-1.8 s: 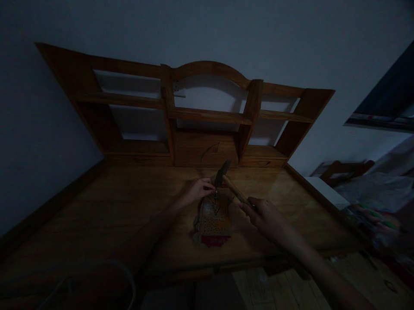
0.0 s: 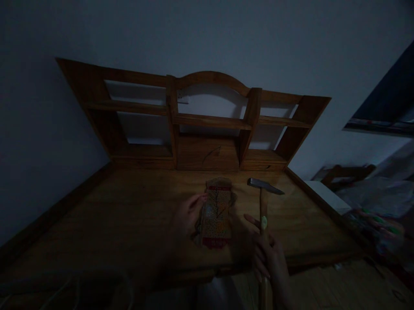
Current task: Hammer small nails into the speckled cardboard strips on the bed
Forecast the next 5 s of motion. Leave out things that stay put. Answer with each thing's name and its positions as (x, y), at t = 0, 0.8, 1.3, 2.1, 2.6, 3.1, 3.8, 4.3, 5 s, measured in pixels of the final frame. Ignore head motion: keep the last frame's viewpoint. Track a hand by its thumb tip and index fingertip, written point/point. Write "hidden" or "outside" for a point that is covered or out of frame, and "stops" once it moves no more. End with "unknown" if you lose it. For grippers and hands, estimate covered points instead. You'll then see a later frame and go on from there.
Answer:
wooden-handled hammer: (264, 220) (259, 218) (259, 218) (250, 226) (250, 227) (249, 226) (250, 224) (268, 214) (274, 213)
left hand: (204, 196)/(208, 195) (222, 212)/(223, 211) (220, 215)/(222, 214) (217, 217)/(219, 216) (216, 217)/(218, 216) (216, 217)/(218, 216) (216, 218)/(217, 218) (213, 219)/(215, 218) (219, 200)/(220, 190)
right hand: (253, 228)/(249, 220) (252, 222)/(247, 217) (251, 222)/(247, 221) (260, 249)/(256, 235) (258, 251)/(253, 239) (257, 247)/(253, 234) (257, 239)/(252, 237) (272, 217)/(263, 217) (276, 214)/(266, 215)

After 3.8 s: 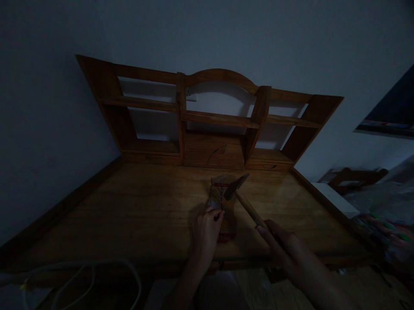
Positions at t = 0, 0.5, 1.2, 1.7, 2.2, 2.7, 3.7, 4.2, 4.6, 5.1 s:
wooden-handled hammer: (256, 220) (274, 212) (279, 211) (280, 211) (279, 210) (279, 209) (278, 209) (277, 208) stops
left hand: (221, 213)/(223, 213) (219, 214)/(220, 213) (226, 196)/(226, 186) (233, 200)/(231, 190) (234, 199)/(232, 189) (199, 200)/(200, 193) (219, 223)/(212, 212) (223, 217)/(214, 212) (215, 213)/(212, 214) (209, 210)/(206, 203)
right hand: (263, 234)/(258, 232) (278, 214)/(268, 215) (281, 212)/(271, 213) (281, 211)/(270, 212) (281, 212)/(271, 213) (280, 212)/(270, 212) (280, 212)/(270, 214) stops

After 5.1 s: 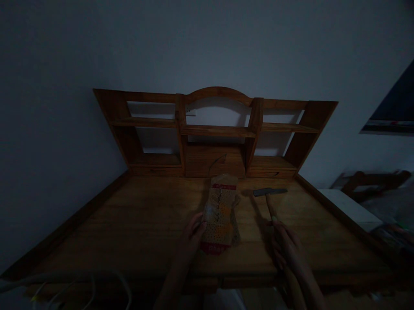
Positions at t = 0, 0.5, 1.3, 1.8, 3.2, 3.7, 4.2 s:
wooden-handled hammer: (274, 219) (273, 219) (272, 219) (274, 218) (350, 222) (295, 200) (291, 200)
speckled cardboard with nails: (219, 214) (214, 204) (222, 218) (223, 219) (277, 205) stops
left hand: (205, 221)/(204, 214) (197, 219)/(195, 208) (212, 222)/(209, 216) (216, 228)/(212, 214) (279, 213)/(274, 201) (232, 240)/(235, 231) (232, 238)/(236, 230)
right hand: (277, 224)/(271, 228) (276, 225)/(269, 225) (275, 225)/(272, 230) (277, 225)/(272, 228) (357, 238)/(344, 229) (295, 205)/(296, 203) (294, 207)/(295, 203)

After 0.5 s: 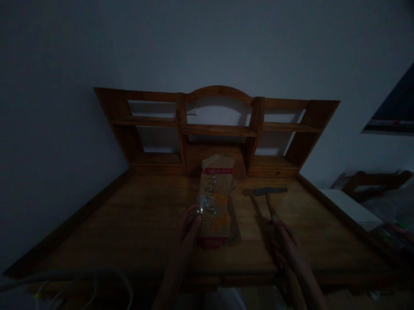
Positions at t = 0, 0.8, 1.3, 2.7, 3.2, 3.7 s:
wooden-handled hammer: (274, 218) (273, 218) (275, 217) (351, 221) (296, 199) (292, 200)
speckled cardboard with nails: (215, 203) (222, 217) (223, 218) (278, 204) stops
left hand: (199, 217)/(196, 206) (213, 221)/(210, 215) (217, 227)/(213, 213) (280, 212)/(275, 201) (233, 238)/(236, 230) (233, 237)/(236, 229)
right hand: (277, 224)/(270, 225) (276, 224)/(272, 229) (277, 224)/(272, 227) (358, 237)/(345, 228) (296, 204)/(297, 202) (294, 206)/(296, 202)

